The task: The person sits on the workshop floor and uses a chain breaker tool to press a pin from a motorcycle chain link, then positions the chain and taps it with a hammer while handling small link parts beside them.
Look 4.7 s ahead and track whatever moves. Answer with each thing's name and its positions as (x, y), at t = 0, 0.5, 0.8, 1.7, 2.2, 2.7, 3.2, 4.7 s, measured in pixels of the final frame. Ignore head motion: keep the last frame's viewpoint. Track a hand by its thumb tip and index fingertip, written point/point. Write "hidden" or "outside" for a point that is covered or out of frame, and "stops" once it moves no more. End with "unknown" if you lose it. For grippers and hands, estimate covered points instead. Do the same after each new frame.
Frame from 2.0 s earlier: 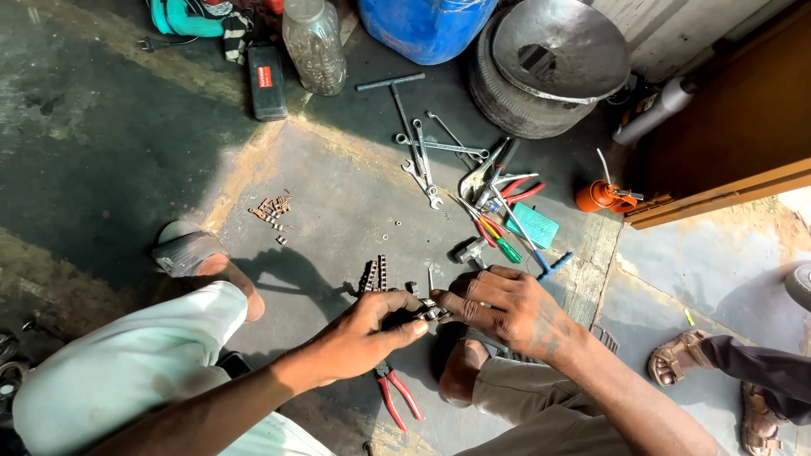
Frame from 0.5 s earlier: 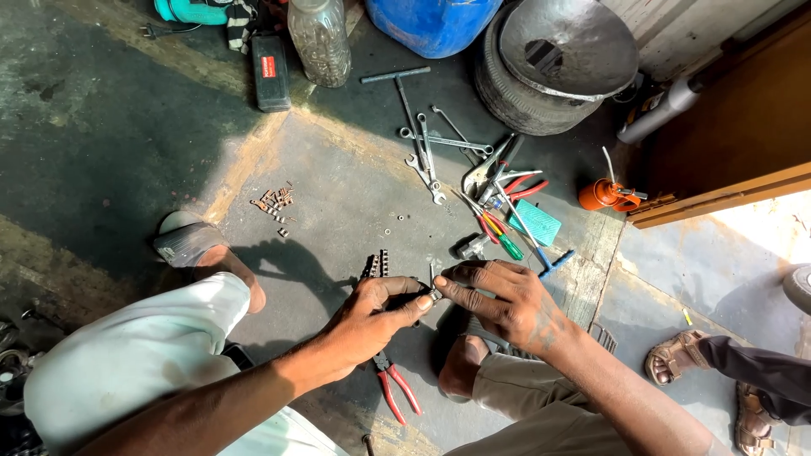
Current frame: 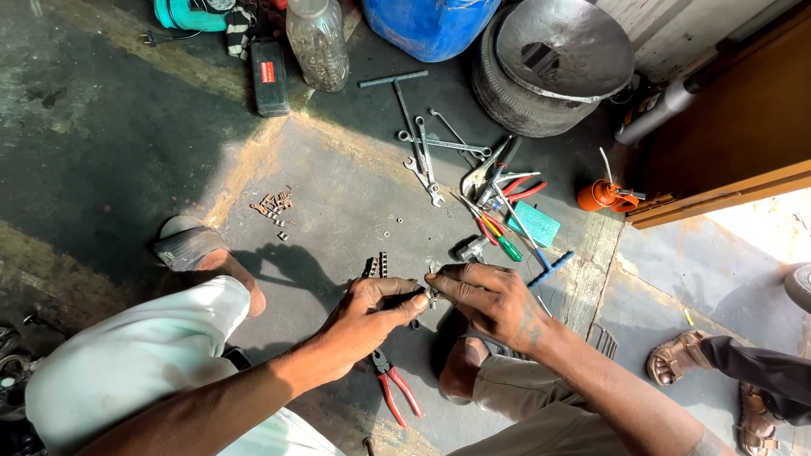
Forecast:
left hand: (426, 302)/(430, 302) (425, 305)/(422, 316) (422, 306)/(422, 316) (426, 307)/(423, 317) (425, 317)/(424, 315) (423, 320)/(421, 310) (422, 318)/(422, 310) (421, 305)/(426, 296)
right hand: (457, 307)/(433, 276) (473, 310)/(436, 283) (450, 310)/(436, 285) (443, 307)/(432, 287) (454, 297)/(436, 317) (451, 313)/(437, 323) (446, 315)/(434, 319) (444, 302)/(436, 298)

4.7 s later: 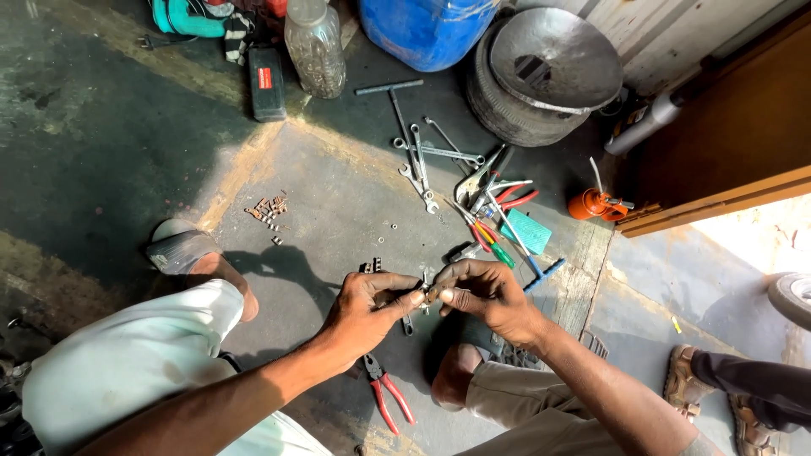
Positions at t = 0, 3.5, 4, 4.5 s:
rusty motorcycle chain: (375, 270) hidden (385, 284) (365, 298)
right hand: (443, 296)/(435, 293) (324, 244)/(330, 231) (350, 230)/(327, 220) (408, 303)/(393, 278)

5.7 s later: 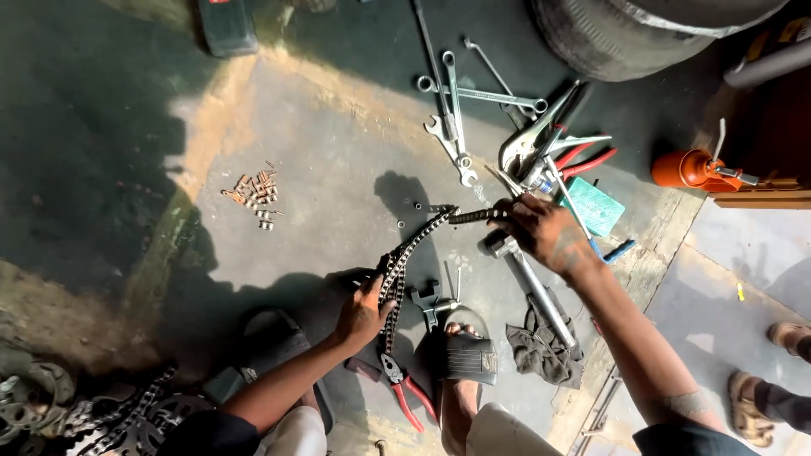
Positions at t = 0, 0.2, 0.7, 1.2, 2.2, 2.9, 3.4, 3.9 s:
rusty motorcycle chain: (403, 253) (383, 275) (323, 286) (302, 300) (326, 238) (344, 323) (303, 289) (306, 288)
left hand: (400, 305)/(382, 271) (353, 300)/(348, 290) (279, 326)/(273, 344) (358, 265)/(365, 244) (321, 249)/(311, 251) (364, 233)/(356, 210) (363, 237)/(377, 218) (372, 245)/(380, 227)
right hand: (500, 226)/(502, 209) (508, 201)/(490, 193) (464, 249)/(467, 252) (447, 252)/(445, 250) (415, 226)/(413, 216) stops

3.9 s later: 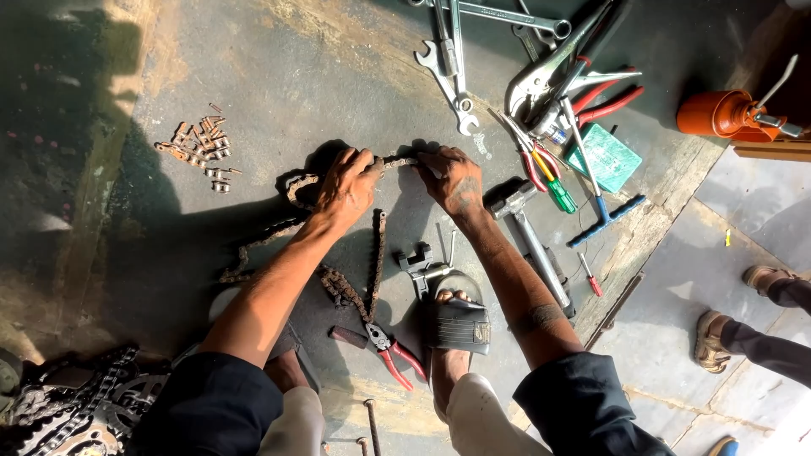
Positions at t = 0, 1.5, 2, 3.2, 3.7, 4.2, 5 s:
steel hammer: (532, 239) (447, 184) stops
right hand: (417, 169)/(417, 156) (430, 198)/(449, 165) (426, 195)/(437, 176) (429, 198)/(442, 165) stops

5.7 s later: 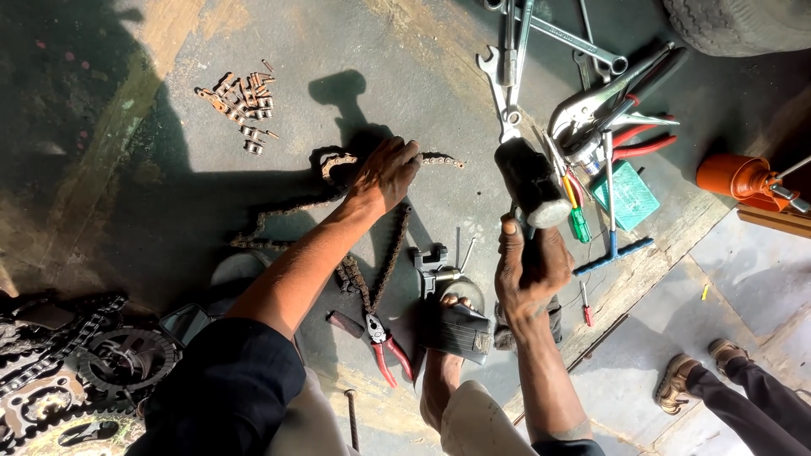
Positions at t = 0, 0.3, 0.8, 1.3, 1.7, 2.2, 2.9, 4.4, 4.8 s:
steel hammer: (531, 209) (467, 195) (475, 193) (470, 192) (545, 214) (475, 200) (471, 190) (472, 197) (540, 215)
right hand: (510, 223)/(520, 212) (474, 204)/(470, 201) (462, 202)/(476, 188) (459, 198)/(470, 185) (522, 227)/(516, 225) (462, 205)/(478, 181) (459, 197)/(474, 178) (459, 205)/(478, 176) (519, 213)/(512, 210)

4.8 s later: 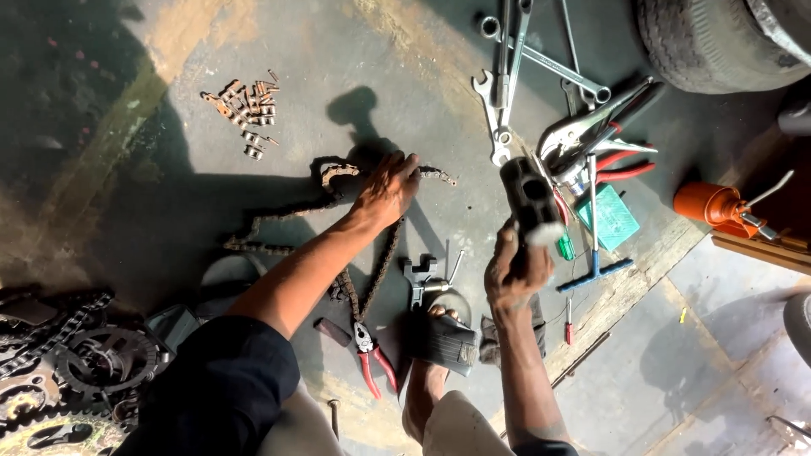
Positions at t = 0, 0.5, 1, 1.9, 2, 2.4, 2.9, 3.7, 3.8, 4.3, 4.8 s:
steel hammer: (530, 224) (494, 229) (513, 199) stops
chain breaker screw pin with sliding handle: (446, 284) (446, 284) (448, 278) (484, 198) (476, 186) (457, 180) (455, 180) stops
left hand: (407, 183)/(410, 173) (407, 185)/(407, 180) (406, 186)/(404, 184) (404, 186)/(405, 184) (402, 185)/(403, 185) (406, 180)/(402, 182) (406, 181)/(402, 183) (403, 180)/(398, 185) (404, 179)/(399, 183) (403, 180)/(397, 185) (418, 179)/(421, 175)
right hand: (506, 224)/(499, 221) (483, 232)/(495, 215) (469, 275)/(464, 259) (475, 202)/(475, 188) (473, 196)/(471, 182) (452, 189)/(454, 177) (455, 192)/(456, 180) (452, 188)/(453, 177) (452, 189)/(454, 178) (450, 186)/(451, 172) (451, 185)/(451, 170)

